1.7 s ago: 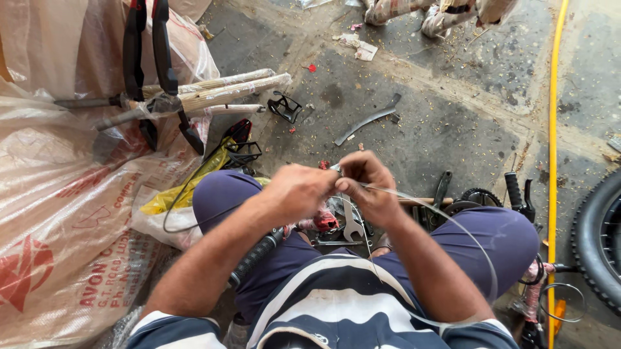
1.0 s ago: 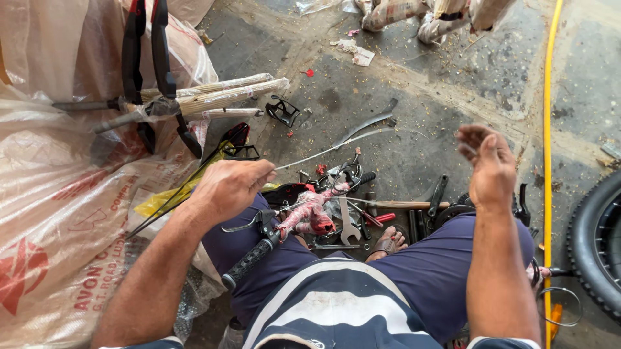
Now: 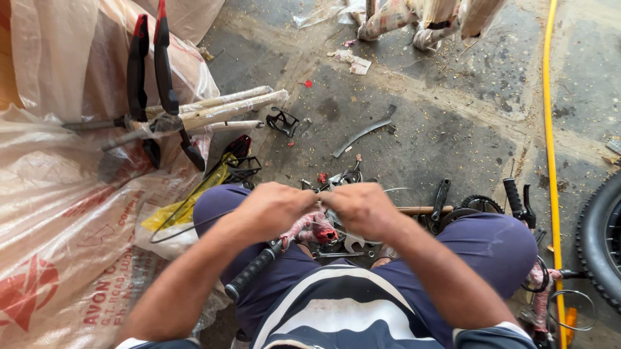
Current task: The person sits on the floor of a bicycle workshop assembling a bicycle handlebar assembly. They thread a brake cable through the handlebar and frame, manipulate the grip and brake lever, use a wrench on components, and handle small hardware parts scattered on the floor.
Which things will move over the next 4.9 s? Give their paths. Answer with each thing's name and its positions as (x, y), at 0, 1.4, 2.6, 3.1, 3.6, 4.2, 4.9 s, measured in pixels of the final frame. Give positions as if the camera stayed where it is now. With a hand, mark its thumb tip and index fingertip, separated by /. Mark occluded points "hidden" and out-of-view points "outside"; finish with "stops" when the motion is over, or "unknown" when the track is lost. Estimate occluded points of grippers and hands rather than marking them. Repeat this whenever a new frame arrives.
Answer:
pink-wrapped handlebar with black grips and brake levers: (309, 223) (309, 223) (309, 223) (309, 223) (322, 212) (326, 211) (318, 216)
black brake cable with steel inner wire: (281, 202) (284, 194) (325, 74) (233, 56) (315, 60) (334, 95) (338, 103)
left hand: (304, 205)/(300, 202) (303, 202)/(298, 200) (379, 251)/(385, 244) (347, 210)/(354, 218) (325, 205)/(321, 209) (304, 208)/(303, 207) (280, 224)/(278, 221)
right hand: (342, 202)/(329, 187) (345, 203)/(339, 196) (368, 125)/(360, 118) (353, 126)/(351, 128) (354, 136)/(354, 140) (335, 163)/(335, 165) (295, 199)/(297, 204)

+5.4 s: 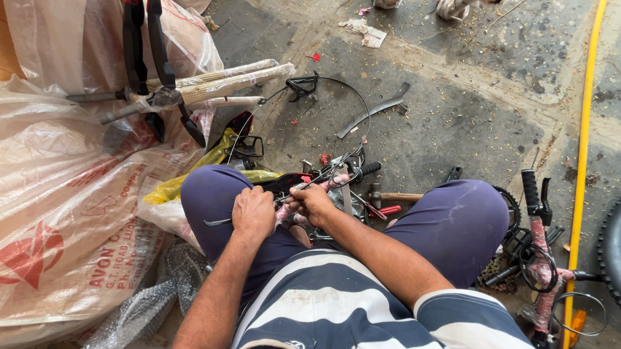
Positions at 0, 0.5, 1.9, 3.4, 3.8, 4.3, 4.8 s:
pink-wrapped handlebar with black grips and brake levers: (299, 201) (286, 209) stops
black brake cable with steel inner wire: (335, 80) (239, 130) (358, 143) (331, 159) (317, 175) (321, 162) (323, 194)
left hand: (271, 205)/(267, 202) (262, 207)/(264, 190) (293, 153)/(298, 165) (307, 164)/(309, 173) (305, 164)/(311, 176) (290, 155)/(301, 169) (316, 171)/(308, 182)
right hand: (288, 183)/(288, 188) (291, 193)/(293, 201) (394, 157)/(401, 153) (497, 194)/(480, 175) (314, 167)/(312, 163) (300, 165)/(317, 129) (322, 188)/(321, 191)

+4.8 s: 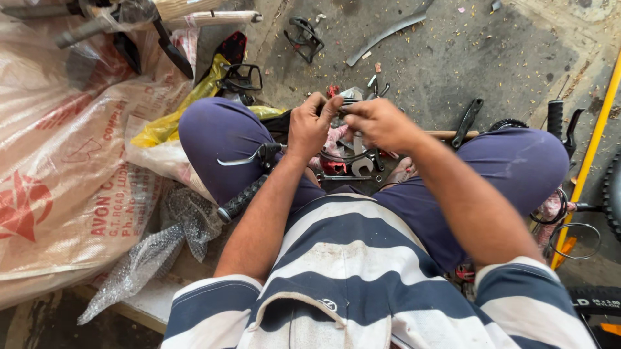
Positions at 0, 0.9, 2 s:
black brake cable with steel inner wire: (346, 126) (341, 120) (340, 110)
left hand: (341, 98)/(328, 113) (342, 114)/(336, 113) (318, 129)/(315, 131)
right hand: (345, 119)/(343, 123) (358, 99)/(356, 105) (355, 90)/(352, 97)

